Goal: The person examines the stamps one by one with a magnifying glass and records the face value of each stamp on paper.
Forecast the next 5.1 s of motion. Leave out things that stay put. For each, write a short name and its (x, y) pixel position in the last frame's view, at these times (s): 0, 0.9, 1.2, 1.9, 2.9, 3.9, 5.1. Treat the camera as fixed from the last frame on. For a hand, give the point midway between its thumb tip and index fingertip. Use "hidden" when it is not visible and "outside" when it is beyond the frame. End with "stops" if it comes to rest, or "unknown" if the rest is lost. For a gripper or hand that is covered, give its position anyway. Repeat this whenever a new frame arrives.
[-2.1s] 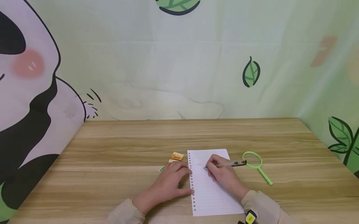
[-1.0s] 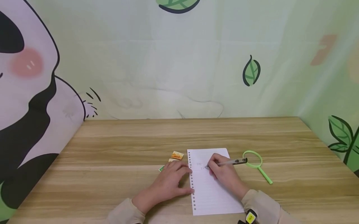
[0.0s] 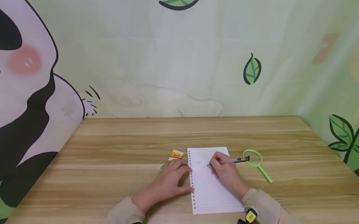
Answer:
black and clear pen: (228, 162) (227, 162) (229, 161) (227, 161) (230, 159) (233, 156) (245, 163)
right hand: (206, 158) (206, 160) (208, 159) (207, 159) (209, 158) (210, 153) (220, 156)

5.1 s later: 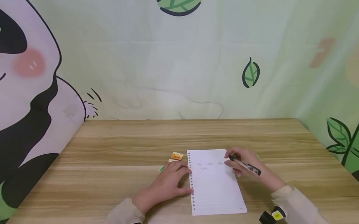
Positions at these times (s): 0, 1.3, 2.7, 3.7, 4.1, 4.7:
black and clear pen: (244, 165) (240, 174) (241, 177) stops
left hand: (189, 176) (189, 176) (189, 176) (190, 176) (190, 176) (181, 162)
right hand: (219, 157) (229, 150) (227, 157) (226, 160) (228, 159) (245, 154)

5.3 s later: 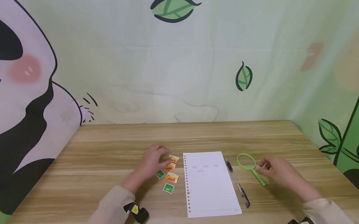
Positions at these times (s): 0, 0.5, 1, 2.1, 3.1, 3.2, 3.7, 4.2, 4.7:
green magnifying glass: (251, 169) (251, 169) (251, 168) (243, 154) (200, 149) (197, 151) (186, 158) (184, 161) (184, 162)
right hand: (249, 165) (250, 170) (249, 173) (244, 158) (206, 152) (202, 154) (193, 158) stops

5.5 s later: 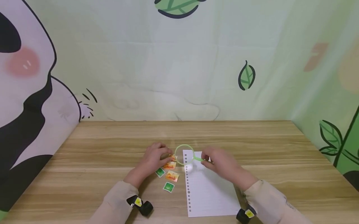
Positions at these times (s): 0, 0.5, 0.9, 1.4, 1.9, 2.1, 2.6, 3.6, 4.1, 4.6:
green magnifying glass: (192, 157) (213, 151) (229, 151) (246, 158) (254, 166) stops
left hand: (171, 153) (174, 151) (183, 157) (186, 168) (187, 177) (188, 178) stops
right hand: (199, 159) (217, 154) (230, 156) (244, 163) (252, 171) (253, 172) (253, 173) (240, 162) (230, 164) (224, 167)

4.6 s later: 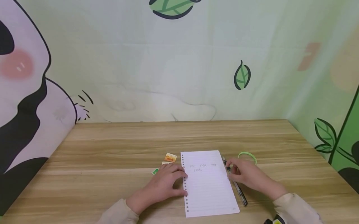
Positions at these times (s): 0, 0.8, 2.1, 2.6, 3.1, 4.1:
black and clear pen: (234, 179) (235, 180) (228, 169) (225, 166) (234, 156) (233, 156)
right hand: (221, 166) (220, 167) (221, 158) (218, 159) (218, 153) (210, 152)

